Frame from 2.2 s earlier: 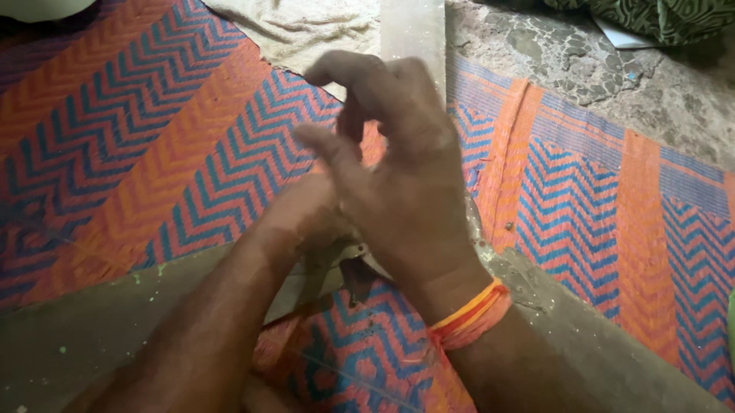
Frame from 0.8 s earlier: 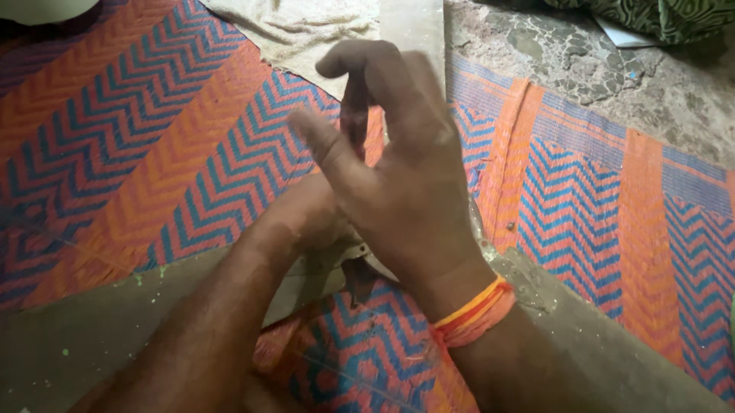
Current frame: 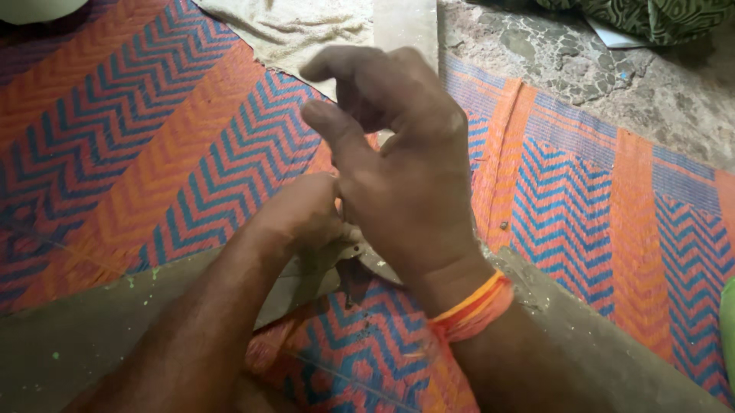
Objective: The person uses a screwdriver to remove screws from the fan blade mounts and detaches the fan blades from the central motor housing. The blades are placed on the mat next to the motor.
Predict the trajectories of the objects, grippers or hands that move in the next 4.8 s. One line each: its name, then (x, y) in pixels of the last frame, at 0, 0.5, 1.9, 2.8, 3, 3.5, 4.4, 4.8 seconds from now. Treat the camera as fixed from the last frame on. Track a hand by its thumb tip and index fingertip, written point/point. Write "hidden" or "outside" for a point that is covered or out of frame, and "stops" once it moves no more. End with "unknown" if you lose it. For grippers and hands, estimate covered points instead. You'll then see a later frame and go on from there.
left hand: (359, 238)/(360, 204) (349, 239)/(346, 226) (357, 239)/(368, 214) (350, 239)/(358, 216) (359, 234)/(369, 210) (358, 238)/(354, 228) (357, 232)/(361, 218) (349, 241)/(353, 226)
right hand: (309, 115)/(310, 64) (336, 115)/(315, 54) (314, 122)/(301, 66) (336, 129)/(329, 61) (310, 123)/(308, 46) (328, 129)/(326, 54) (327, 124)/(321, 46) (326, 121)/(320, 39)

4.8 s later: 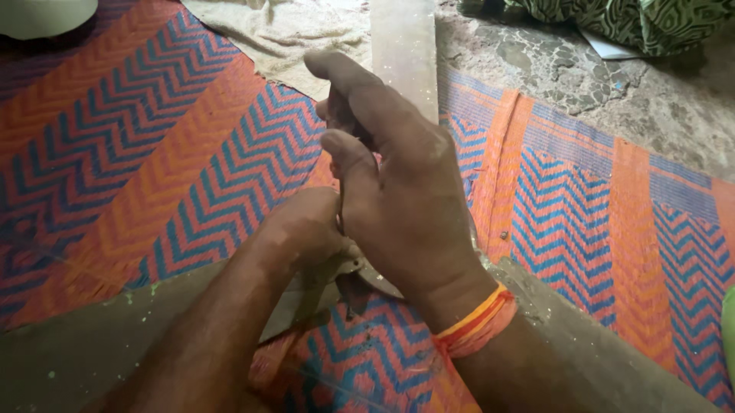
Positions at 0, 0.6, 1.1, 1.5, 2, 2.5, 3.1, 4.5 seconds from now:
red-handled screwdriver: (338, 170) (335, 144) (335, 140) (339, 143) (332, 144) (331, 141) (343, 140) hidden
dusty brown fan blade: (103, 346) (104, 346) (105, 344) (104, 344) (102, 346) (104, 345) (106, 343) (117, 337)
left hand: (347, 252)/(351, 237) (353, 246)/(357, 215) (344, 233)/(353, 211) (357, 219)/(353, 216) (361, 234)/(372, 208) (365, 221)/(375, 203) (358, 244)/(371, 214) (307, 202)/(306, 200)
right hand: (324, 138)/(317, 60) (312, 150)/(311, 72) (309, 158)/(307, 78) (320, 147)/(322, 70) (320, 151)/(317, 55) (319, 148)/(310, 30) (318, 154)/(320, 58) (331, 279)/(332, 224)

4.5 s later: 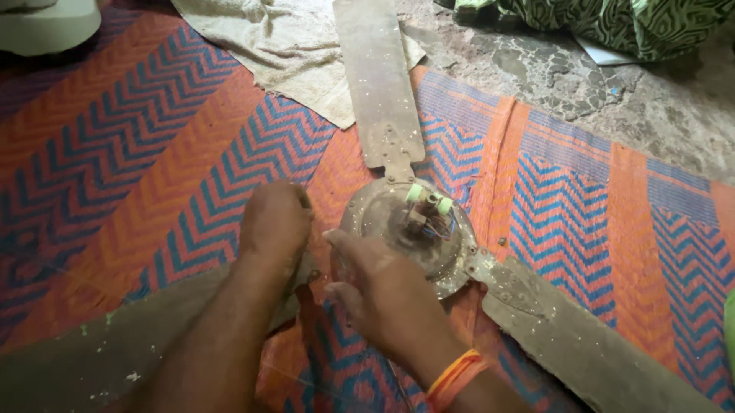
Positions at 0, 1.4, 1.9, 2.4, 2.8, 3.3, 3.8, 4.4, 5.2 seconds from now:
dusty brown fan blade: (121, 350) (218, 316) stops
dusty brown fan blade with gold emblem: (586, 348) (638, 338) outside (639, 250) (636, 215) (730, 201) (675, 203) (654, 219) (632, 275)
round fan motor housing with one blade: (410, 237) (436, 238) (448, 241) stops
left hand: (308, 212)/(307, 210) (455, 222)/(452, 217) (485, 171)/(497, 170) (325, 112)/(342, 126) (410, 163)/(415, 167) (372, 144)/(381, 139) (352, 140)/(372, 136) (368, 149)/(378, 124) (364, 153)/(375, 159)
right hand: (332, 289)/(332, 234) (517, 291)/(517, 221) (471, 279)/(492, 159) (557, 255)/(573, 240) (555, 220)/(577, 218) (596, 237)/(617, 233) (493, 274)/(521, 170) (566, 239)/(533, 198) (559, 266)/(564, 243)

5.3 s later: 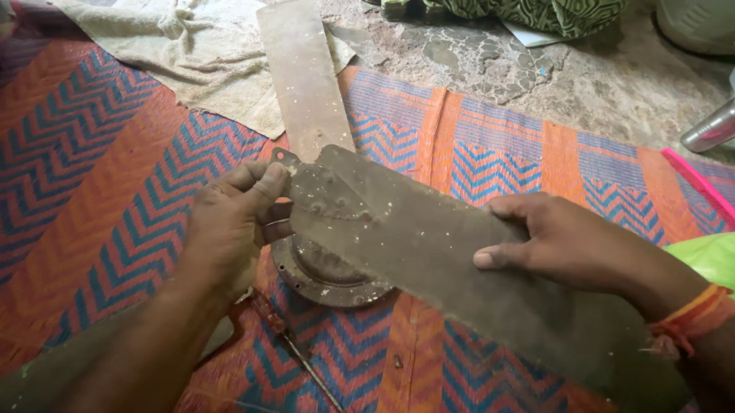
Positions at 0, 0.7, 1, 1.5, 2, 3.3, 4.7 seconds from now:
dusty brown fan blade: (75, 367) (75, 367) (75, 367) (75, 367) (75, 367) (50, 385) (50, 337)
dusty brown fan blade with gold emblem: (471, 273) (468, 319) (468, 325) (488, 348) (486, 352) (486, 338) (516, 311)
left hand: (277, 170)/(290, 174) (340, 216)/(347, 197) (348, 218)/(348, 201) (387, 259)/(392, 243) (391, 281)/(404, 260) (291, 310)/(261, 249) (235, 231)/(242, 216)
right hand: (473, 262)/(471, 233) (435, 336)/(423, 211) (441, 349)/(429, 219) (425, 336)/(412, 245) (424, 333)/(419, 258) (423, 312)/(426, 230) (456, 272)/(479, 215)

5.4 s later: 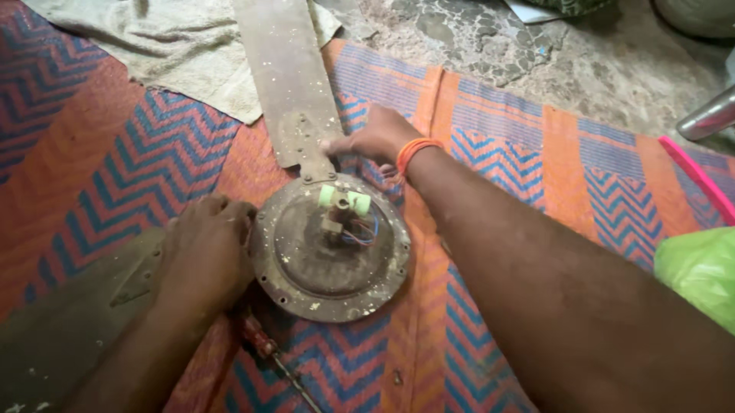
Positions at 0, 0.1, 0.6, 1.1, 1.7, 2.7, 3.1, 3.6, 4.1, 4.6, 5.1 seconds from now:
red-handled screwdriver: (276, 361) (276, 361) (276, 361) (276, 361) (276, 361) (254, 310) (249, 325) (297, 23) (252, 56) (258, 52) (270, 52)
dusty brown fan blade: (75, 321) (81, 317) (68, 332) (48, 341) (62, 331) stops
round fan motor housing with one blade: (330, 247) (335, 243) (336, 245) (330, 244) (334, 242) (339, 244) (336, 242) (319, 245) (313, 258) (316, 255) (318, 252)
left hand: (241, 233)/(251, 214) (243, 232)/(255, 213) (253, 232)/(260, 214) (261, 227)/(264, 217) (306, 212)/(301, 189) (302, 217)/(302, 202) (299, 208)/(300, 187) (307, 164)/(320, 140) (341, 178)/(342, 165) (332, 167)/(327, 163) (328, 164)/(321, 167)
right hand: (327, 144)/(361, 131) (322, 146)/(349, 139) (327, 134)/(329, 129) (324, 160)/(325, 138) (335, 170)/(332, 140) (266, 361)/(257, 300) (267, 329)/(245, 278) outside (292, 82)/outside (283, 73)/outside (275, 61)/outside

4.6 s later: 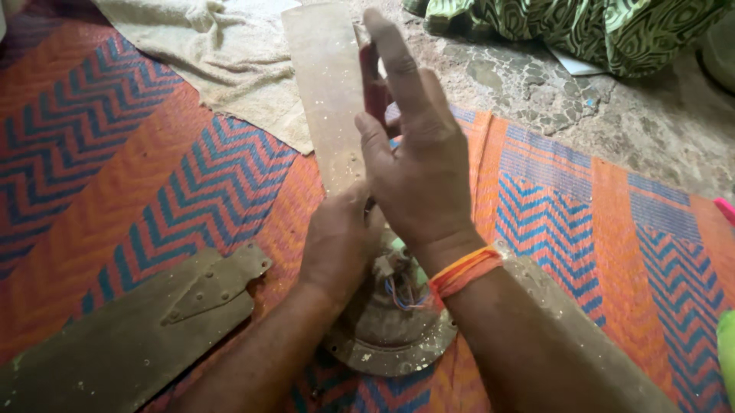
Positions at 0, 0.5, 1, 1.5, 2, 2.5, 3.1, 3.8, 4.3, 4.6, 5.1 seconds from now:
red-handled screwdriver: (374, 115) (376, 113) (377, 115) (370, 114) (365, 128) (372, 131) (371, 135) (378, 137) (380, 134) (378, 129) (387, 138)
round fan motor housing with one blade: (388, 304) (386, 304) (388, 304) (390, 301) (393, 298) (397, 292) stops
left hand: (380, 205)/(375, 199) (377, 202)/(369, 204) (371, 207)/(364, 207) (369, 208)/(365, 206) (361, 212)/(363, 202) (367, 216)/(364, 208) (373, 209)/(366, 205) (375, 212)/(369, 206) (370, 207)/(362, 208) (365, 216)/(365, 208) (369, 210)/(360, 209)
right hand: (362, 120)/(383, 27) (355, 108)/(380, 28) (362, 120)/(389, 21) (348, 115)/(375, 21) (340, 115)/(355, 43) (347, 111)/(360, 37) (345, 107)/(364, 49) (350, 112)/(372, 69) (358, 110)/(379, 76) (355, 103)/(371, 65) (376, 67)/(375, 62)

